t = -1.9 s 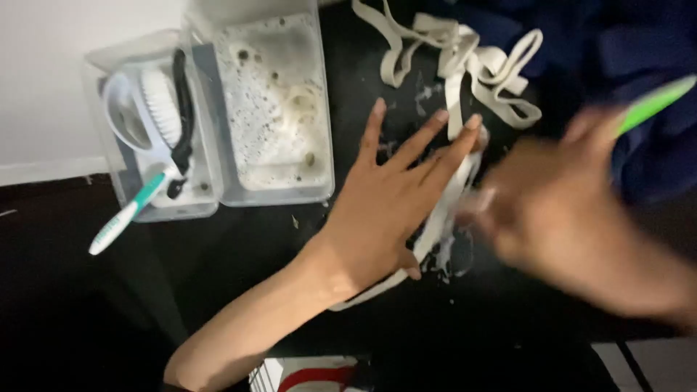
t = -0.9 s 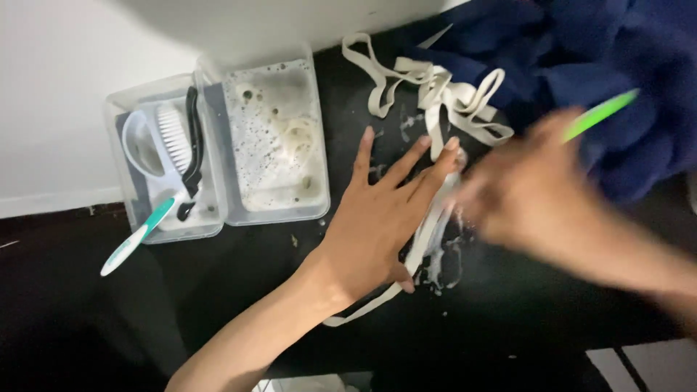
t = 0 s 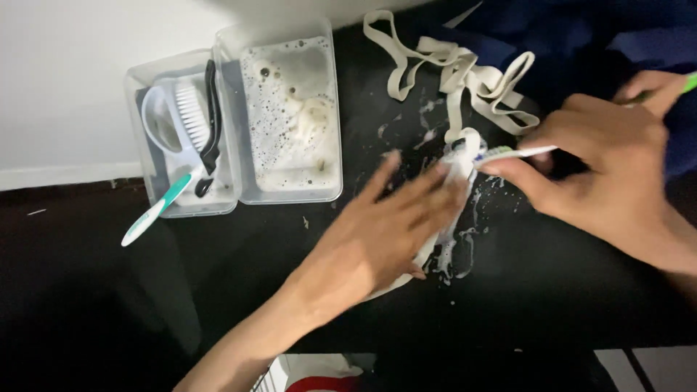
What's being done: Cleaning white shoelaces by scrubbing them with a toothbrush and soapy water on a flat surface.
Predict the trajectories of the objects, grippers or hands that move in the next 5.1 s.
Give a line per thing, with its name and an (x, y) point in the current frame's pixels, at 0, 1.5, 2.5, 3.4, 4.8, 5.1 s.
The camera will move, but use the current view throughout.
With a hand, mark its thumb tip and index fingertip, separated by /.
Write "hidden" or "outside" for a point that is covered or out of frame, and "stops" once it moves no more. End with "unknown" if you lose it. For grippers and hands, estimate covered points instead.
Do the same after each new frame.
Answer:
green and white toothbrush: (610, 120) (545, 163) (601, 118) (634, 112) (560, 124) (560, 124)
white shoelace: (455, 120) (474, 110) (477, 112) (478, 119) stops
left hand: (426, 279)/(464, 192) (433, 260)/(478, 132) (434, 270)/(486, 139) (442, 257)/(467, 166) (423, 304)/(481, 165) (420, 325)/(483, 168)
right hand: (476, 164)/(523, 167) (485, 201)/(491, 203) (480, 183)/(474, 190) (490, 151)/(530, 157) (479, 197)/(491, 182) (481, 200)/(495, 183)

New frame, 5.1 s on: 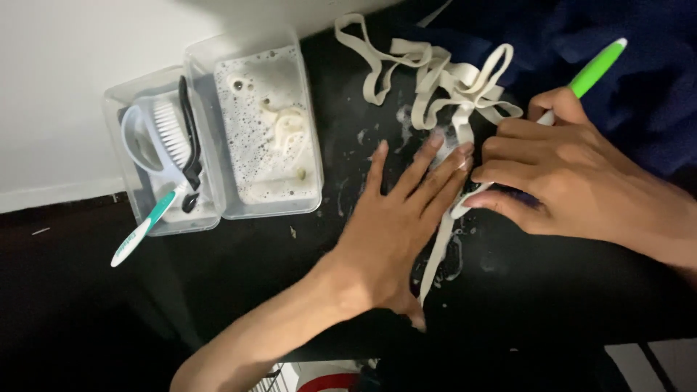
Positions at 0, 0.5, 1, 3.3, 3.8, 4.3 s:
green and white toothbrush: (547, 119) (577, 108) (497, 195) (585, 99) (555, 134) (537, 158)
left hand: (416, 327)/(470, 168) (423, 313)/(473, 162) (415, 314)/(467, 161) stops
right hand: (469, 201)/(484, 182) (471, 177)/(488, 178) (496, 189)/(505, 222) (526, 145)/(512, 180) (478, 207)/(491, 178) (453, 223)/(474, 216)

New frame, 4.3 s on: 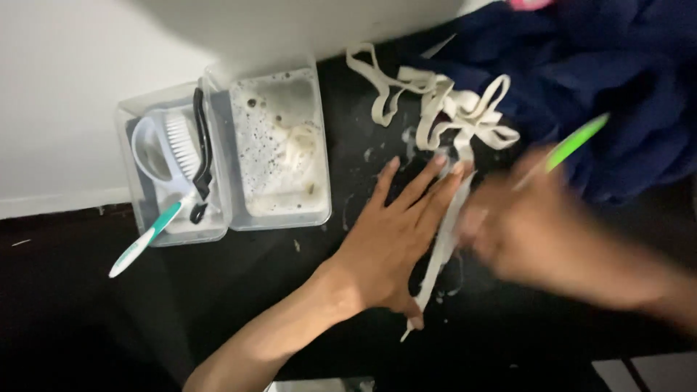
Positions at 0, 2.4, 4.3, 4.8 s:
green and white toothbrush: (531, 175) (525, 184) (546, 194) (572, 139)
left hand: (416, 330)/(463, 178) (433, 296)/(462, 151) (434, 297)/(453, 145) (432, 305)/(455, 149)
right hand: (455, 236)/(474, 229) (486, 200)/(477, 218) (471, 233)/(492, 213) (472, 178)/(484, 181)

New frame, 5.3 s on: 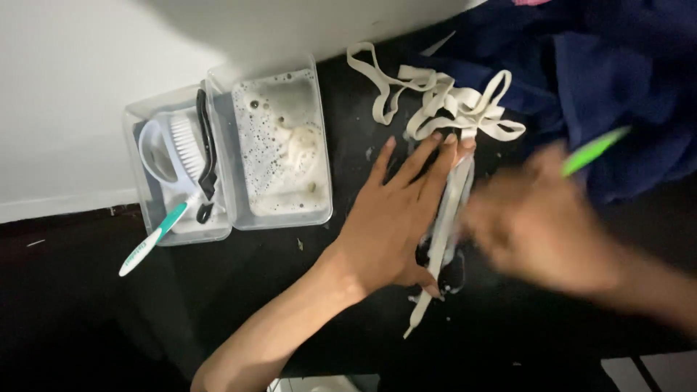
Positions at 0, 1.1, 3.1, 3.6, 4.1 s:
green and white toothbrush: (544, 183) (532, 170) (474, 259) (516, 225) (524, 235)
left hand: (440, 301)/(463, 142) (422, 327)/(455, 197) (427, 243)/(460, 194) stops
right hand: (466, 213)/(475, 225) (448, 231)/(490, 229) (431, 289)/(441, 291) (433, 262)/(460, 266) (504, 252)/(524, 276)

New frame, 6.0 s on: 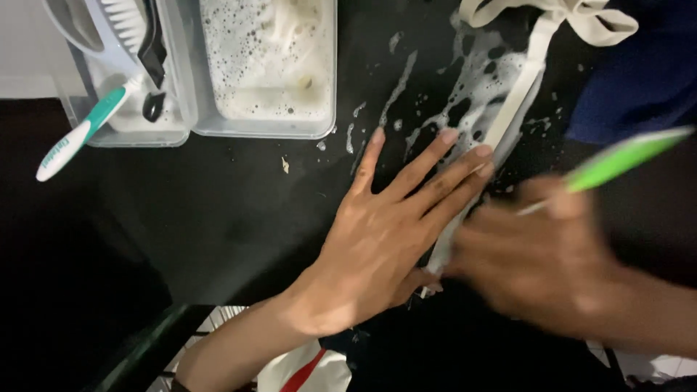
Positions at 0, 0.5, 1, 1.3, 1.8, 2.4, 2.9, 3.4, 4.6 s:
green and white toothbrush: (541, 204) (566, 177) (675, 87) outside (608, 34) (391, 127) (378, 149) stops
black toothbrush: (153, 30) (153, 30) (153, 30) (153, 30) (153, 30) (153, 30) (121, 22) outside outside
white shoelace: (541, 38) (531, 48) (534, 40) (530, 53) (495, 11) (549, 30) outside outside (532, 50)
left hand: (440, 291)/(487, 168) (429, 302)/(469, 158) (434, 298)/(462, 156) (439, 300)/(469, 164) (482, 251)/(501, 148) (476, 248)/(493, 167) (504, 290)/(509, 154) (496, 264)/(506, 158) (487, 250)/(483, 190)
right hand: (534, 204)/(520, 221) (569, 163)/(537, 228) (493, 153)/(518, 155) (541, 81)/(564, 81) (503, 132)/(460, 116) (299, 193)/(330, 187) (150, 1)/(159, 23) (143, 55)/(147, 100) (575, 125)/(527, 106)

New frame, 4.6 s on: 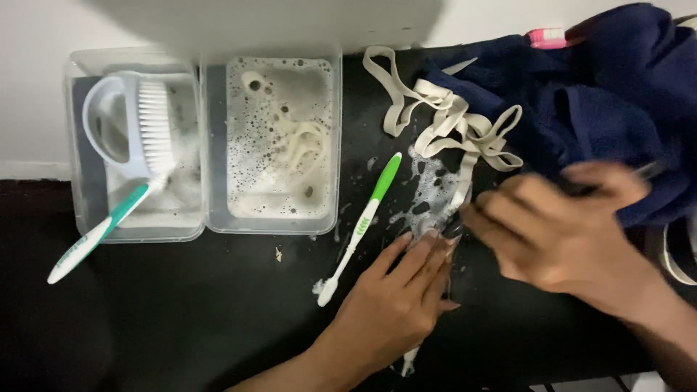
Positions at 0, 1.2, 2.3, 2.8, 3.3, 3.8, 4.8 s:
black toothbrush: (572, 187) (621, 183) (633, 189) (617, 213) (640, 200) (588, 195) (603, 204)
white shoelace: (468, 161) (484, 162) (483, 162) (478, 160) (478, 160) (478, 159) (478, 151)
left hand: (460, 304)/(451, 257) (467, 301)/(460, 250) (472, 305)/(460, 257) (472, 304)/(461, 254) (466, 298)/(460, 255) (454, 247)/(484, 172) (457, 243)/(482, 149)
right hand: (503, 209)/(471, 197) (533, 213)/(505, 171) (521, 203)/(499, 175) (531, 217)/(502, 173) (540, 206)/(523, 161) (534, 211)/(527, 198) (539, 235)/(515, 196)

